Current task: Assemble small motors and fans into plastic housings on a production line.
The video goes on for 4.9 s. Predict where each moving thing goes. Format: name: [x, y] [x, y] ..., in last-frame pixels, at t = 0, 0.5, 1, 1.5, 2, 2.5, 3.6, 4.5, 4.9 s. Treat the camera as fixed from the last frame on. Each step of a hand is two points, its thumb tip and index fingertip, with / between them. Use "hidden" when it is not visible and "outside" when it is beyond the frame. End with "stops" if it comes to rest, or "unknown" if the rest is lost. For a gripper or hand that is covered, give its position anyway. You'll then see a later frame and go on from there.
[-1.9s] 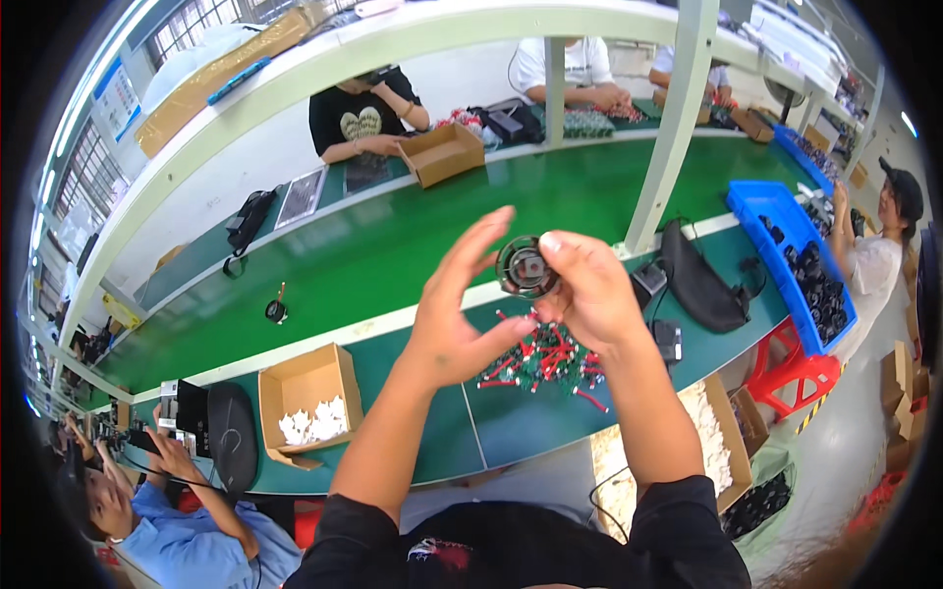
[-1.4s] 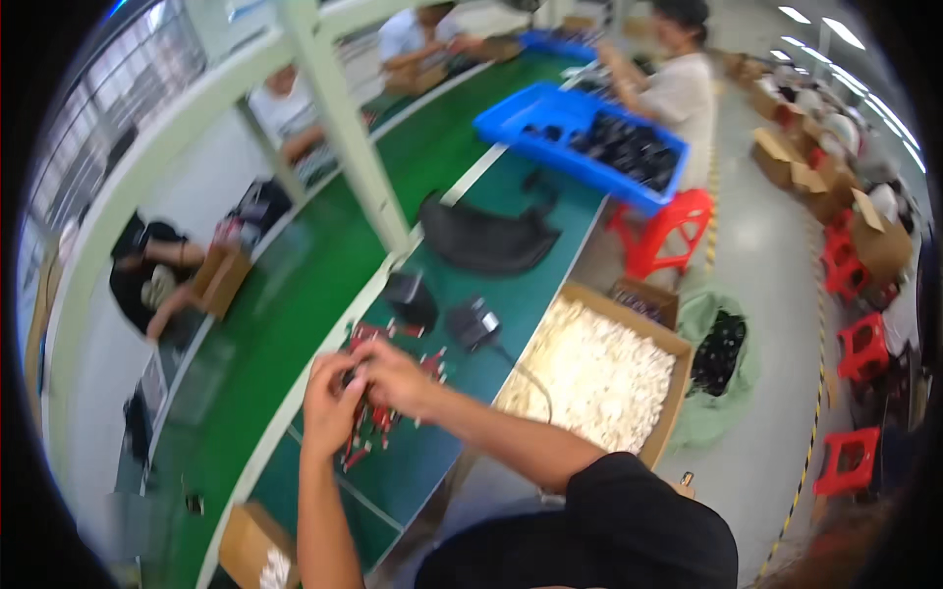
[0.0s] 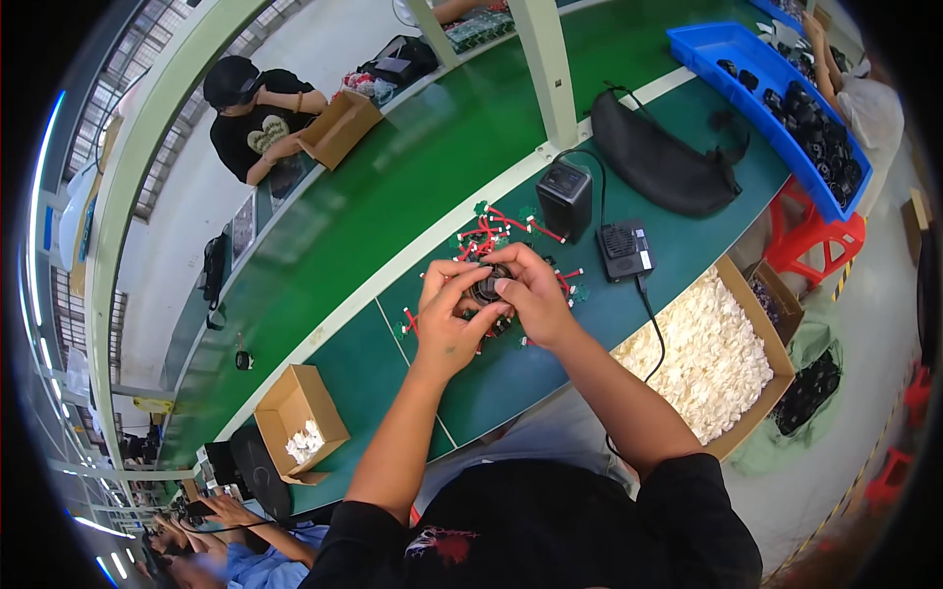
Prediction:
black round plastic housing: [489, 286] [463, 303] [458, 351] [471, 344] [479, 348] [481, 353] [482, 348] [466, 343] [468, 350]
left hand: [498, 307]/[487, 273] [477, 319]/[463, 293] [476, 362]/[458, 343] [484, 360]/[466, 331] [489, 364]/[473, 332] [492, 368]/[476, 335] [480, 359]/[472, 338] [469, 344]/[459, 326] [476, 349]/[462, 333]
right hand: [498, 285]/[487, 264] [473, 298]/[460, 279] [464, 351]/[456, 332] [474, 349]/[472, 328] [485, 351]/[483, 332] [489, 351]/[486, 330] [493, 343]/[495, 330] [480, 355]/[472, 336] [479, 360]/[474, 345]

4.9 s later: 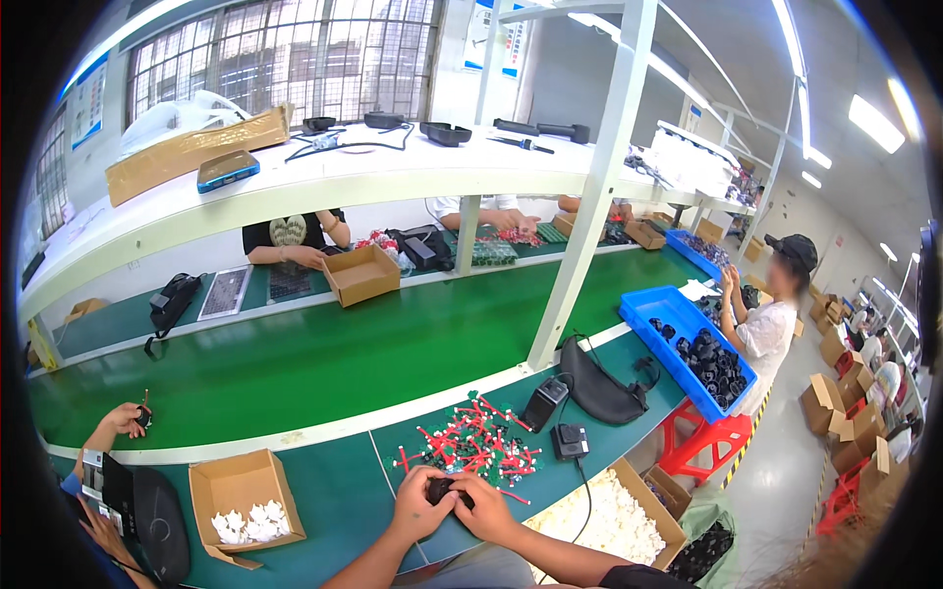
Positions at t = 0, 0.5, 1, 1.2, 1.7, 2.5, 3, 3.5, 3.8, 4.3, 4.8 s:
black round plastic housing: [445, 490] [440, 489] [438, 485] [439, 486] [439, 487] [441, 489] [457, 497] [466, 482] [457, 483] stops
right hand: [454, 499]/[454, 487] [450, 498]/[451, 485] [446, 500]/[446, 485] [448, 500]/[445, 485] [449, 499]/[448, 487] [449, 501]/[449, 488] [458, 503]/[455, 492] [470, 487]/[466, 480] [461, 487]/[461, 475] [461, 494]/[459, 487] [470, 491]/[465, 479]

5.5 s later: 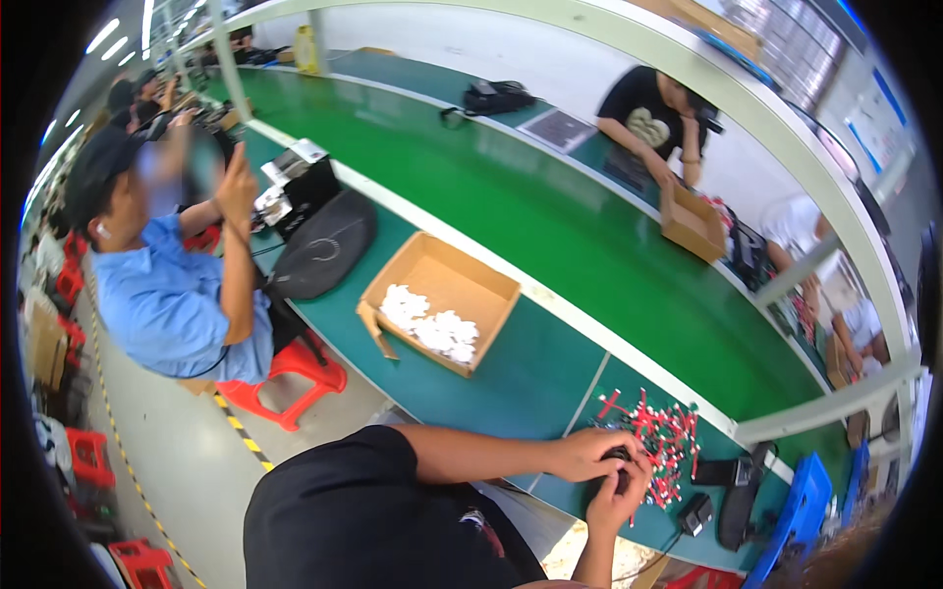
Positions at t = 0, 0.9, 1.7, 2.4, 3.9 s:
left hand: [619, 464]/[630, 455] [607, 456]/[618, 452] [602, 451]/[617, 447] stops
right hand: [614, 472]/[622, 464] [602, 470]/[614, 463] [598, 468]/[611, 460] stops

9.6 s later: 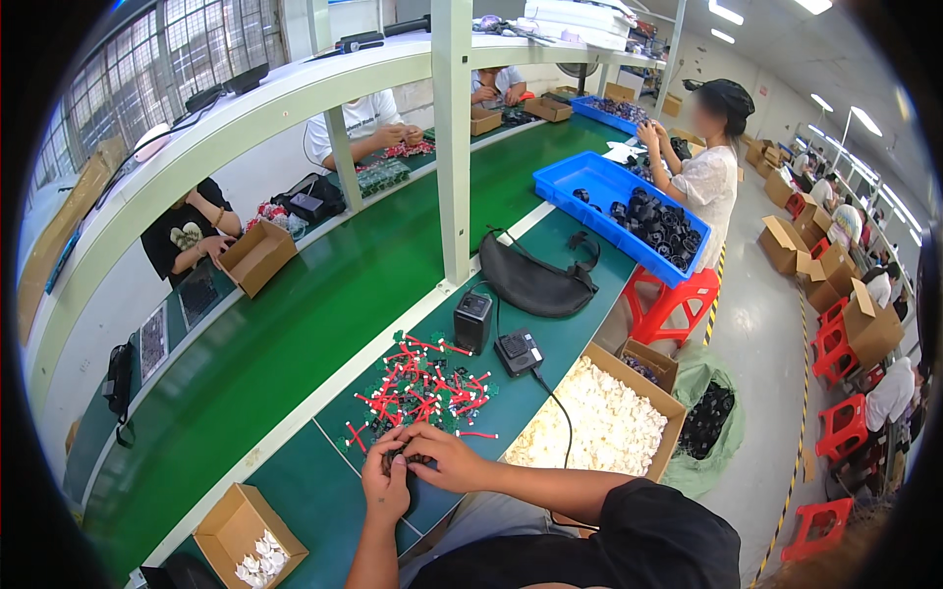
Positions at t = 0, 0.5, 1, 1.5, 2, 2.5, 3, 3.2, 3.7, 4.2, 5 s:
black round plastic housing: [402, 456] [404, 458] [411, 456] [408, 452] [363, 98] [299, 58] stops
black tweezers: [345, 49] [345, 49] [345, 49] [345, 49] [345, 49] hidden hidden hidden outside [356, 3] [283, 60]
left hand: [400, 458]/[400, 444] [402, 458]/[400, 446] [409, 457]/[409, 443] [403, 452]/[399, 436] [381, 443]/[378, 427] [382, 439]/[383, 425] [389, 436]/[395, 423] [392, 433]/[401, 423] [393, 432]/[407, 429] [395, 431]/[408, 430] [343, 450]/[350, 434]
right hand: [413, 470]/[406, 457] [413, 470]/[406, 456] [418, 467]/[410, 455] [414, 473]/[404, 447] [365, 132]/[390, 90] [351, 18]/[358, 16] [391, 45]/[398, 41] [398, 26]/[403, 25] [409, 1]/[401, 1] [366, 50]/[370, 50] [210, 359]/[197, 330]

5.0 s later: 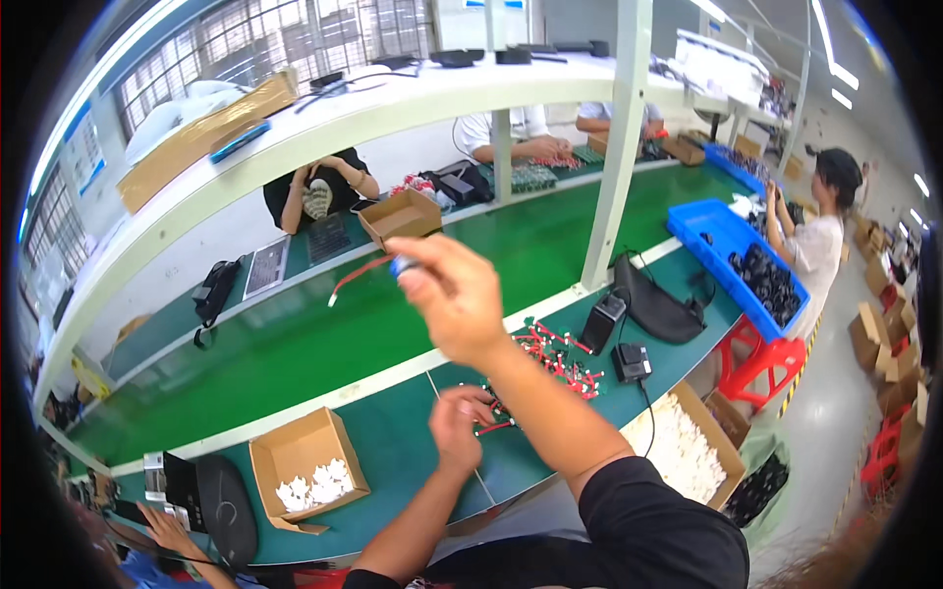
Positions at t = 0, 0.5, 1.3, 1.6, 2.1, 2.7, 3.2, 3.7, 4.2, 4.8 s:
small silver motor with blue cap and wires: [402, 268] [405, 317] [403, 315] [403, 306] [412, 305] [392, 342] [466, 368] [413, 329] [428, 323] [408, 288]
black round plastic housing: hidden hidden hidden hidden hidden hidden hidden [759, 260] [517, 248] [436, 261]
left hand: [464, 403]/[473, 392] [390, 328]/[390, 310] [394, 324]/[390, 303] [387, 311]/[390, 293] [385, 315]/[394, 287] [380, 334]/[393, 327] [466, 376]/[467, 354] [395, 328]/[415, 311] [433, 332]/[408, 308] [409, 304]/[390, 281]
right hand: [405, 271]/[399, 244] [404, 336]/[406, 301] [409, 336]/[412, 296] [415, 325]/[405, 293] [413, 327]/[411, 292] [653, 267]/[662, 247] [755, 300]/[761, 306] [757, 266]/[764, 248] [516, 277]/[534, 212] [459, 272]/[450, 225]

